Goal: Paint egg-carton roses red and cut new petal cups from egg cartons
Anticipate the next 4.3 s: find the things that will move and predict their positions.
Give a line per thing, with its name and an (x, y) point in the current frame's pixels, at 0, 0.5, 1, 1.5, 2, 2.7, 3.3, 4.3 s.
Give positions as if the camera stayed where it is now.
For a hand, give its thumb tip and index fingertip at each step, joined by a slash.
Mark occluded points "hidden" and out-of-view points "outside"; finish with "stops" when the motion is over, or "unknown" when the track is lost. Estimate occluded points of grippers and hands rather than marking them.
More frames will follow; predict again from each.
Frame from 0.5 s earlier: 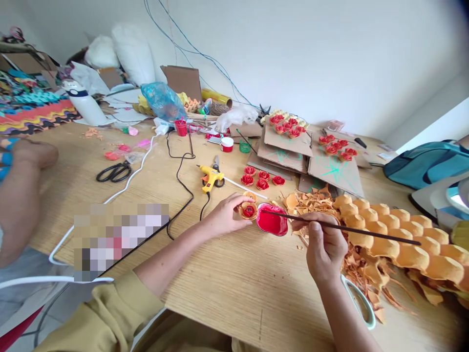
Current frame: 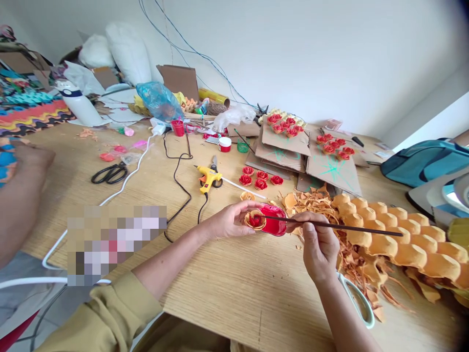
long dark paintbrush: (328, 225) (330, 226) (326, 226) (329, 218) (309, 216) (332, 243) (309, 258) (322, 262)
orange egg-carton rose with red center: (256, 220) (254, 219) (253, 218) (246, 206) (241, 205) (246, 214) (249, 220) (249, 219)
left hand: (260, 236)/(265, 209) (258, 235)/(264, 208) (257, 233)/(262, 207) (248, 218)/(255, 197) (245, 217)/(247, 196) (248, 223)/(252, 204) (252, 229)/(258, 211) (251, 229)/(255, 211)
right hand: (305, 224)/(296, 221) (309, 225)/(299, 222) (304, 225)/(295, 222) (305, 219)/(296, 219) (289, 221)/(286, 225) (301, 233)/(293, 230) (281, 240)/(271, 235) (285, 242)/(277, 237)

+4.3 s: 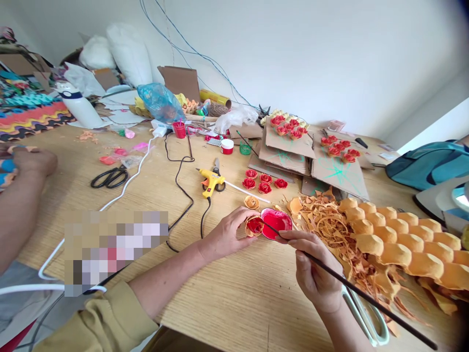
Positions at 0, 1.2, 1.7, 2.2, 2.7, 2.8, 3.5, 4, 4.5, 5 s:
long dark paintbrush: (337, 277) (327, 238) (318, 232) (346, 260) (312, 279) (310, 278) (310, 277) (332, 268) (333, 260) (331, 238)
orange egg-carton rose with red center: (254, 226) (250, 220) (249, 220) (250, 221) (251, 224) (251, 223) (249, 221) (249, 221) (252, 223) (248, 217)
left hand: (257, 236)/(261, 217) (251, 229)/(257, 210) (250, 228)/(255, 211) (251, 230)/(257, 212) (253, 232)/(259, 216) (253, 231)/(258, 215) (252, 230)/(255, 213) (252, 231)/(255, 214) (254, 233)/(257, 214) (252, 228)/(251, 209)
right hand: (295, 252)/(287, 247) (297, 235)/(291, 232) (293, 233)/(289, 236) (309, 245)/(302, 241) (283, 255)/(274, 246) (284, 256)/(275, 247) (284, 258)/(275, 248) (295, 248)/(290, 243) (298, 245)/(293, 239) (298, 235)/(294, 232)

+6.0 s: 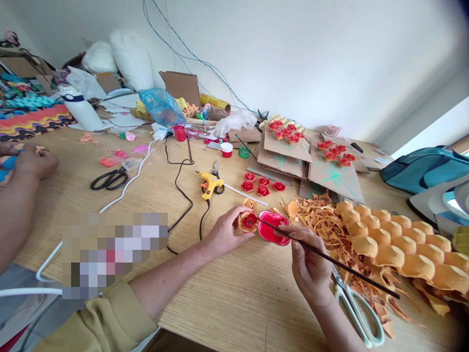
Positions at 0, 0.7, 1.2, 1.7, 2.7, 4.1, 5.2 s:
long dark paintbrush: (322, 254) (316, 266) (313, 269) (313, 268) (312, 236) (326, 249) (306, 285)
orange egg-carton rose with red center: (248, 222) (247, 221) (247, 221) (246, 221) (242, 214) (250, 228) (248, 226)
left hand: (254, 234)/(252, 213) (252, 233)/(251, 213) (252, 233)/(252, 213) (252, 232)/(250, 213) (247, 226)/(245, 208) (254, 239)/(257, 221) (253, 237)/(255, 220)
right hand: (293, 243)/(291, 239) (287, 248)/(281, 246) (286, 250)/(278, 249) (285, 250)/(278, 249) (287, 235)/(284, 238) (292, 239)/(290, 235) (280, 257)/(270, 252)

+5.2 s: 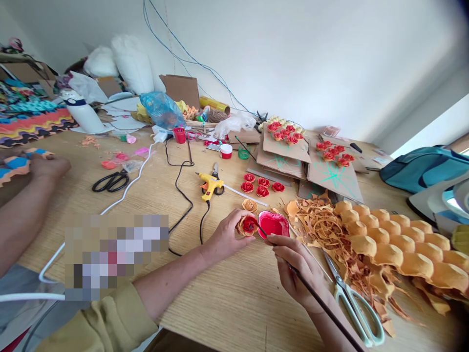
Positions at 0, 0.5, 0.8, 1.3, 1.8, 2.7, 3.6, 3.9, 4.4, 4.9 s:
long dark paintbrush: (304, 284) (299, 284) (298, 282) (298, 281) (309, 245) (308, 276) (320, 272) (313, 274) (311, 274) (319, 253)
right hand: (279, 256)/(269, 252) (277, 257)/(266, 253) (276, 254)/(265, 251) (277, 254)/(266, 251) (282, 241)/(278, 238) (278, 253)/(270, 250) (288, 249)/(281, 247) (284, 252)/(277, 249) (283, 254)/(275, 250) (288, 243)/(283, 241)

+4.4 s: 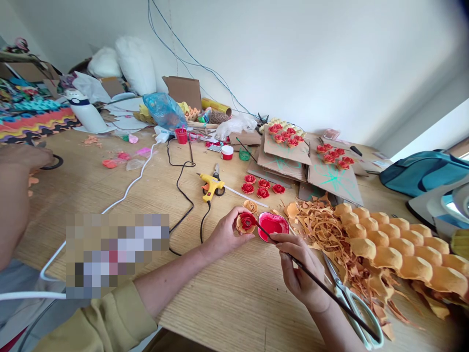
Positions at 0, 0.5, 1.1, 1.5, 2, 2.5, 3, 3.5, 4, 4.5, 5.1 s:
long dark paintbrush: (311, 276) (319, 254) (307, 235) (332, 253) (316, 275) (312, 284) (305, 286) (297, 288) (313, 282) (300, 288) (312, 260)
left hand: (255, 236)/(250, 216) (254, 235)/(249, 216) (255, 238)/(251, 220) (255, 238)/(252, 223) (257, 242)/(256, 224) (255, 240)/(256, 222) (257, 237)/(254, 219) (257, 236)/(253, 219) (257, 239)/(255, 222) (257, 237)/(253, 220) (251, 234)/(250, 215)
right hand: (283, 255)/(276, 251) (288, 244)/(284, 242) (285, 238)/(282, 240) (297, 243)/(293, 240) (285, 253)/(277, 249) (285, 258)/(274, 256) (283, 260)/(270, 259) (279, 261)/(264, 260) (283, 258)/(274, 252) (279, 259)/(267, 257) (283, 247)/(278, 243)

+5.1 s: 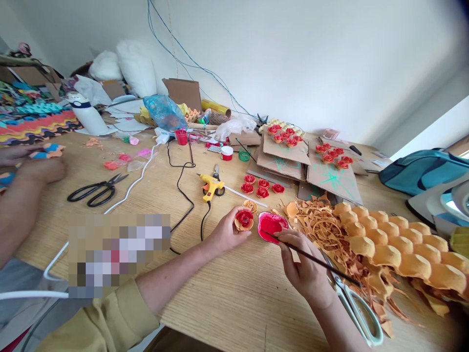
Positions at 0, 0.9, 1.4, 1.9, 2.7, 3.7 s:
long dark paintbrush: (311, 257) (314, 236) (310, 284) (303, 287) (297, 284) (299, 281)
right hand: (282, 245)/(277, 241) (290, 238)/(285, 238) (281, 257)/(272, 253) (278, 255)/(266, 252) stops

